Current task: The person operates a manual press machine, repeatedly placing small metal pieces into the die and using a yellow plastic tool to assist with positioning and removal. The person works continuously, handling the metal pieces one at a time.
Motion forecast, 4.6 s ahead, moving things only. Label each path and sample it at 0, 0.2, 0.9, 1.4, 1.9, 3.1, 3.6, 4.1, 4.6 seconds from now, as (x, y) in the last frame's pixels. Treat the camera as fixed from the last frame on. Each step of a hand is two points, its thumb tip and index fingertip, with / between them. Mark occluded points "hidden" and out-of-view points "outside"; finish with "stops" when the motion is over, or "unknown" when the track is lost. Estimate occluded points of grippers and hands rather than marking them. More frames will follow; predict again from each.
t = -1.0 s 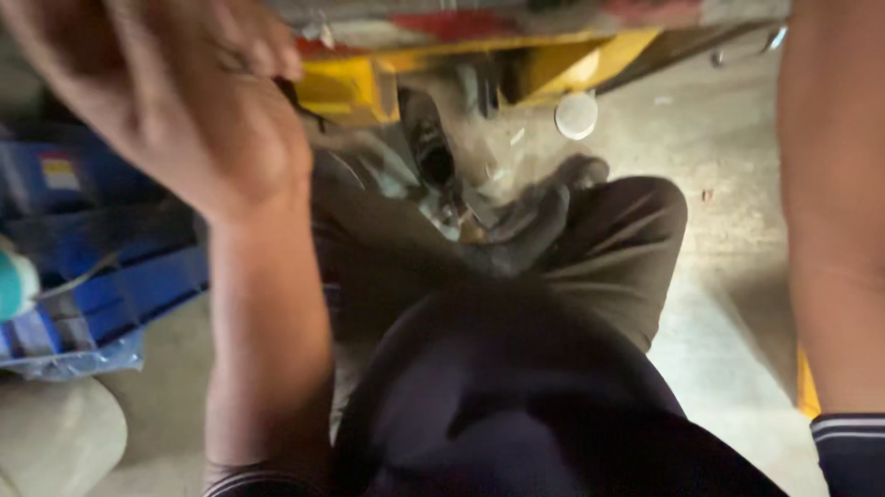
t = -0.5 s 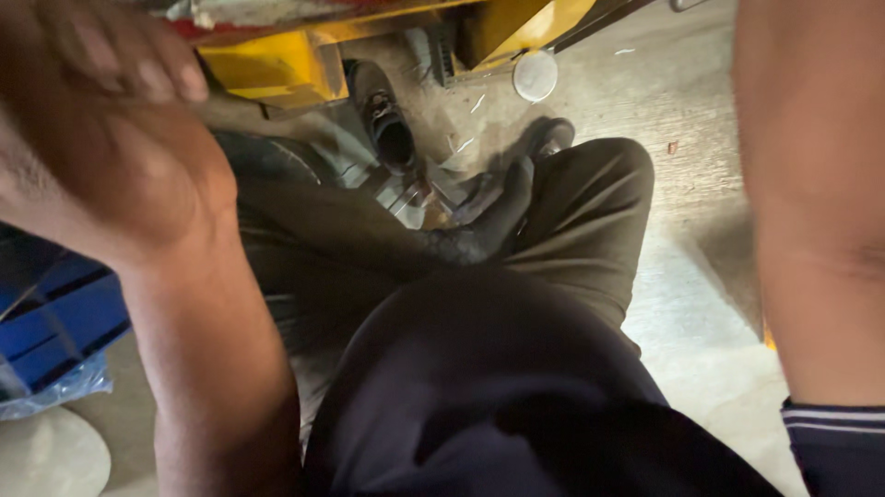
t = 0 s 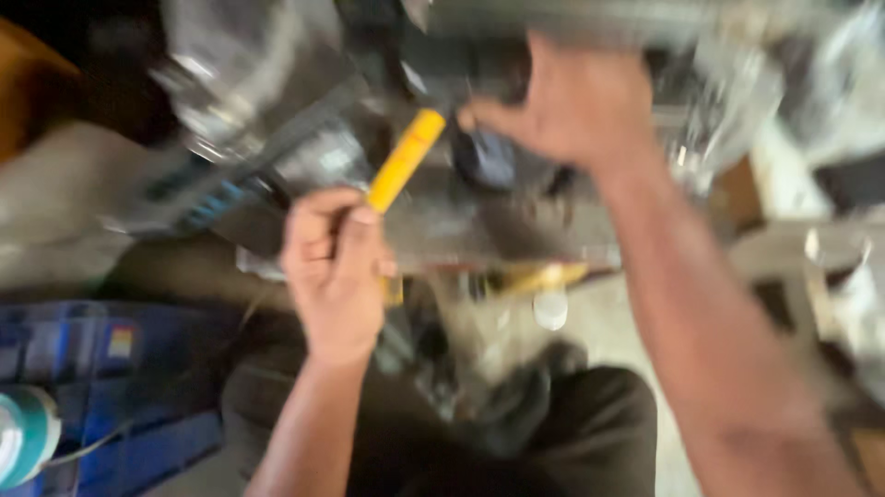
yellow plastic utility knife: (401, 164) (420, 93) (439, 66) (438, 71) (449, 75) (381, 179) stops
left hand: (361, 210)/(356, 203) (390, 132)/(389, 128) (412, 80)/(411, 80) (416, 99)/(412, 97) (430, 105)/(427, 102) (349, 208)/(348, 206) (347, 209)/(349, 207) (347, 211)/(350, 208) (341, 206)/(345, 203)

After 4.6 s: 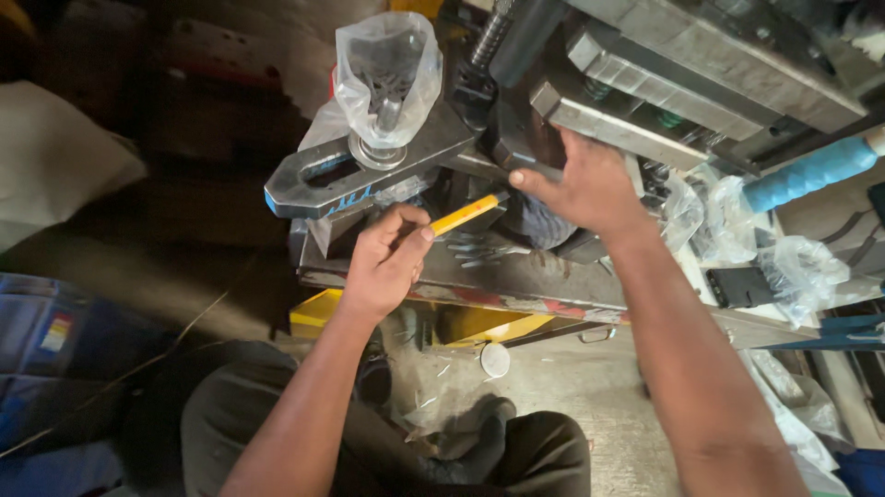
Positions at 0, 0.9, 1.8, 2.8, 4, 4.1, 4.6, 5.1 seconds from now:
yellow plastic utility knife: (462, 215) (469, 217) (468, 216) (469, 215) (472, 217) (472, 217) (468, 231) (515, 279)
small thin metal strip: hidden (511, 254) (581, 159) hidden hidden hidden hidden hidden
left hand: (429, 228)/(429, 226) (432, 234)/(430, 228) (435, 234)/(435, 232) (443, 236)/(444, 232) (443, 239)/(444, 237) (443, 240)/(443, 236) (432, 249)/(432, 243) (485, 313)/(486, 299)
right hand: (512, 184)/(550, 112) (529, 259)/(532, 255) (587, 199)/(590, 181) (534, 164)/(562, 111) (522, 183)/(570, 102) (521, 182)/(569, 113) (536, 355)/(549, 332) (610, 438)/(614, 432)

